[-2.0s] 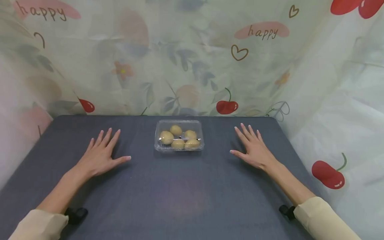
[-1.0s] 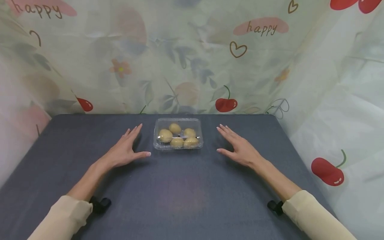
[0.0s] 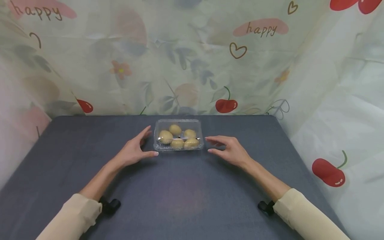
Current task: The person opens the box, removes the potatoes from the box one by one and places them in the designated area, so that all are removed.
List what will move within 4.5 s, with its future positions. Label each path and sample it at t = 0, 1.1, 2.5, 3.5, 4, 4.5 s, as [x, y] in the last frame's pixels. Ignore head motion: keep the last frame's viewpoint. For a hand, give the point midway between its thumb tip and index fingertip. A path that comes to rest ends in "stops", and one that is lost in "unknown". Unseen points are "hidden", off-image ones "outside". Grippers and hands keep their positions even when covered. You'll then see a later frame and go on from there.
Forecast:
right hand: [207, 145] [200, 146] [199, 146] [200, 141] stops

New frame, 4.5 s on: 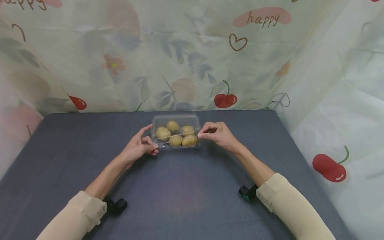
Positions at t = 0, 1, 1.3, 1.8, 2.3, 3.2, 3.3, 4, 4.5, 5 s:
right hand: [199, 136] [201, 119] [202, 113] [202, 104] [201, 96] [202, 98] [202, 99] [201, 110] [197, 119] [193, 124]

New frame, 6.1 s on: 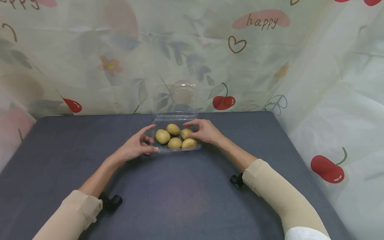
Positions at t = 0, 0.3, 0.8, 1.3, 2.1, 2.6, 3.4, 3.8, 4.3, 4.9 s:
small yellow potato: [187, 134] [187, 135] [187, 135] [187, 134] [194, 125] [201, 122] [212, 121] [215, 122] [216, 120] [217, 120]
right hand: [185, 131] [184, 132] [184, 133] [184, 132] [192, 124] [198, 121] [208, 119] [211, 120] [214, 118] [215, 117]

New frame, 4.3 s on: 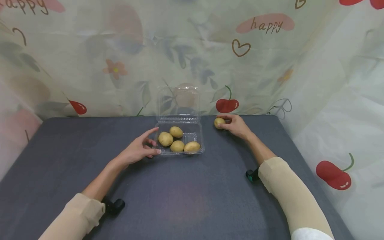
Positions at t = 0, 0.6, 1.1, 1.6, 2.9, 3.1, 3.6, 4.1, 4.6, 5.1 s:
right hand: [217, 121] [218, 120] [218, 119] [223, 118] [212, 126] [210, 128] [206, 132] [200, 137] [196, 141] [192, 143]

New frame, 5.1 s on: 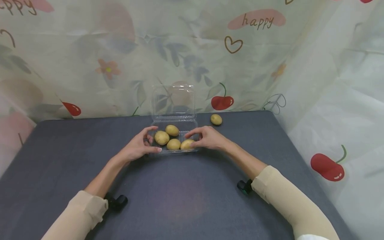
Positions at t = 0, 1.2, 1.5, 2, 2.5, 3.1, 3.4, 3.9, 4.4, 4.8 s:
oblong yellow potato: [188, 145] [188, 144] [188, 142] [192, 133] [197, 130] [208, 125] [214, 122] [222, 118] [227, 116] [228, 115]
right hand: [188, 141] [184, 142] [185, 139] [190, 131] [196, 128] [206, 125] [211, 121] [219, 117] [224, 114] [227, 112]

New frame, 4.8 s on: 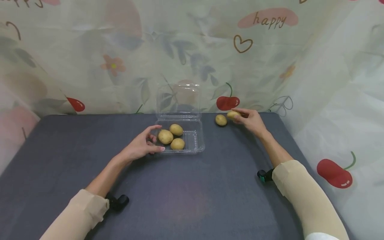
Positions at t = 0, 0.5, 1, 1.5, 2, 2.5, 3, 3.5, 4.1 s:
right hand: [232, 113] [232, 114] [230, 116] [230, 116] [229, 117] [230, 114] [223, 113] [211, 113] [198, 117]

